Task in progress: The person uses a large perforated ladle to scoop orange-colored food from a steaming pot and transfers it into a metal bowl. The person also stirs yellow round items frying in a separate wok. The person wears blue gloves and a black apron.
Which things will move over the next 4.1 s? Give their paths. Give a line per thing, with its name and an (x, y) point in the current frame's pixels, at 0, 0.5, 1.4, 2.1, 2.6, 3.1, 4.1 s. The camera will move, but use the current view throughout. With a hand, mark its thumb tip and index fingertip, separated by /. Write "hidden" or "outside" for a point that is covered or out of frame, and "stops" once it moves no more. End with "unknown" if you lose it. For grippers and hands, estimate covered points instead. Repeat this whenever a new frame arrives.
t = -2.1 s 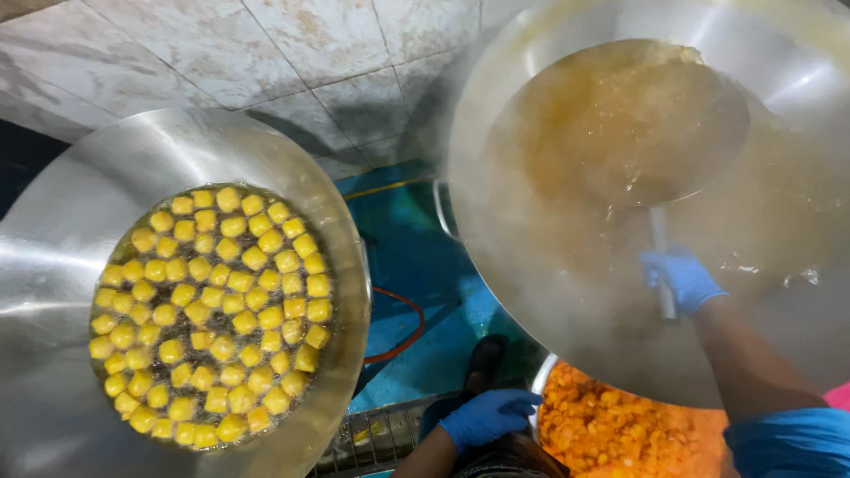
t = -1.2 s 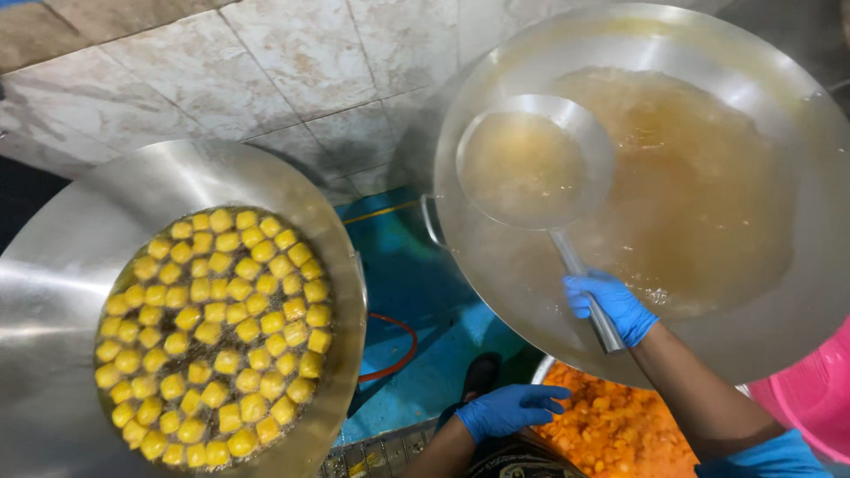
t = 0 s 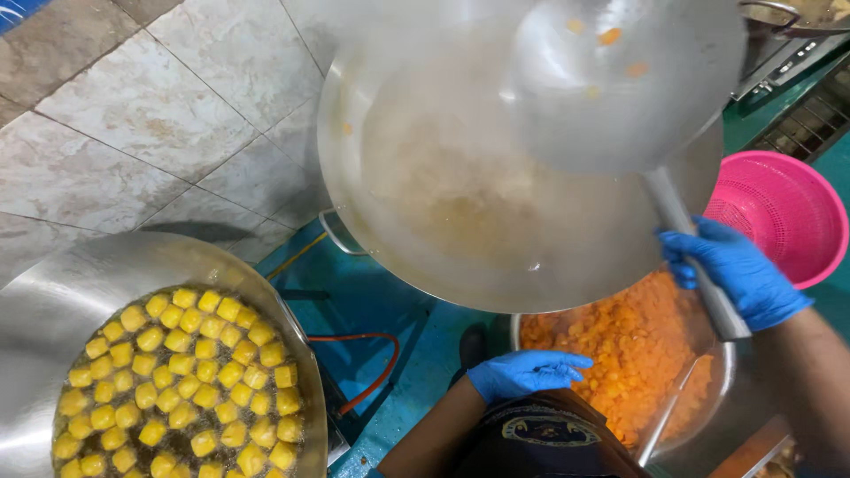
large perforated steel ladle: (635, 113) (709, 94) (480, 156) (440, 142) (481, 112) (566, 235) (696, 290)
left hand: (566, 381)/(585, 366) (554, 390)/(571, 374) (505, 402)/(518, 380) (505, 400)/(518, 377) (520, 384)/(539, 361) (579, 349)/(604, 340) (610, 388)/(610, 373)
right hand: (668, 238)/(660, 238) (729, 189)/(743, 197) (516, 234)/(518, 231) (483, 229)/(486, 228) (533, 235)/(524, 235) (603, 395)/(583, 375) (732, 339)/(737, 326)

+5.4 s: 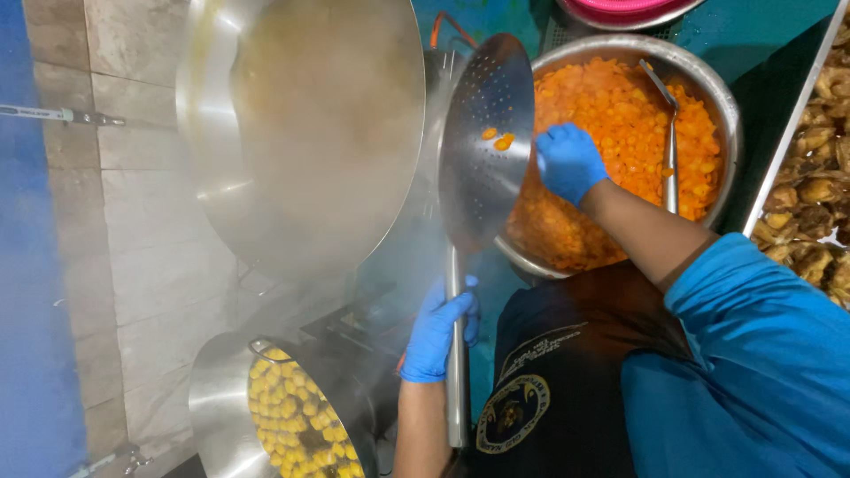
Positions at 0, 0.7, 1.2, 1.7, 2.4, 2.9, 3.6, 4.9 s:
large perforated steel ladle: (483, 166) (502, 170) (482, 177) (510, 166) (287, 34) (295, 15) (282, 179) (164, 165)
left hand: (469, 298)/(473, 282) (487, 302)/(493, 285) (473, 302)/(480, 286) (509, 267)/(517, 266) (444, 272)/(450, 238) (380, 316)/(388, 287) (370, 324)/(381, 291) (341, 336)/(356, 300)
right hand: (543, 155)/(543, 152) (474, 168)/(474, 159) (547, 193)/(550, 189) (560, 286)/(557, 309) (424, 123)/(432, 109) (412, 29)/(419, 11) (357, 198)/(362, 193) (266, 197)/(267, 196)

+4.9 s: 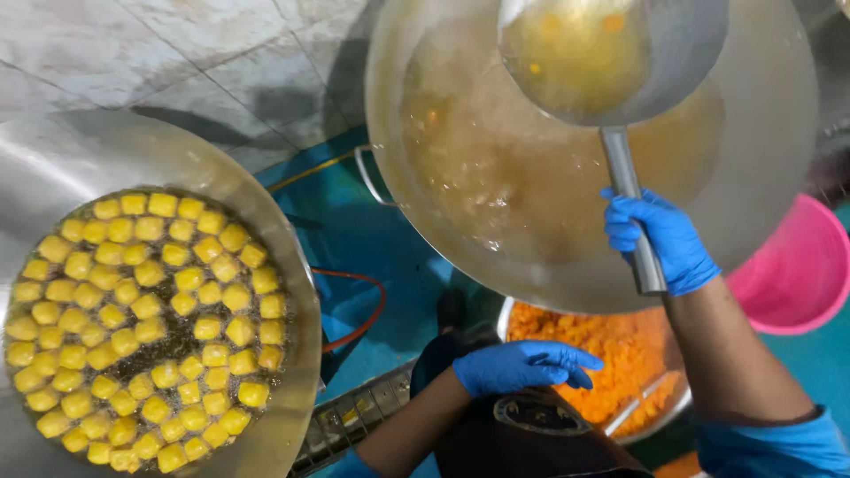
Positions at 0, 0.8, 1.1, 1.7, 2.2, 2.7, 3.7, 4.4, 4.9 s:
large perforated steel ladle: (614, 66) (654, 144) (574, 144) (511, 160) (511, 128) (679, 136) (566, 119) (514, 145) (602, 115)
left hand: (565, 380)/(595, 367) (573, 398)/(601, 386) (559, 394)/(584, 384) (538, 398)/(560, 387) (529, 386)/(549, 394) (540, 386)/(552, 392) (521, 379)/(539, 379) (524, 285)/(526, 260) (575, 249)/(590, 248)
right hand: (620, 206)/(607, 195) (694, 278)/(696, 281) (610, 257)/(610, 258) (557, 274)/(545, 264) (558, 272)/(542, 260) (700, 290)/(677, 273) (591, 233)/(595, 237) (548, 270)/(537, 263) (577, 311)/(558, 288)

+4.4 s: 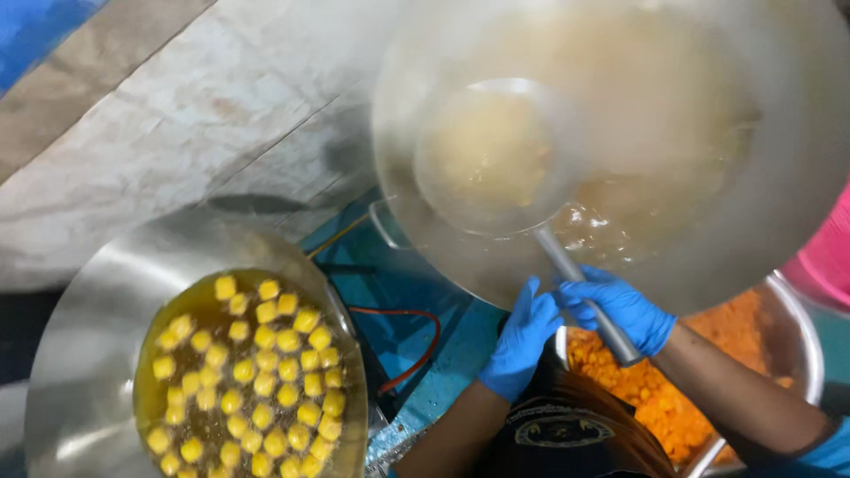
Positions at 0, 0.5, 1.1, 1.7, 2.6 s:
large perforated steel ladle: (505, 179) (567, 135) outside (456, 72) (566, 104)
left hand: (549, 308)/(548, 283) (582, 263)/(601, 257) (555, 125)/(574, 90) (470, 154)/(465, 158) (529, 169)/(539, 170)
right hand: (571, 288)/(560, 283) (603, 324)/(580, 304) (654, 419)/(642, 427) (677, 445)/(666, 446) (672, 447)/(648, 455)

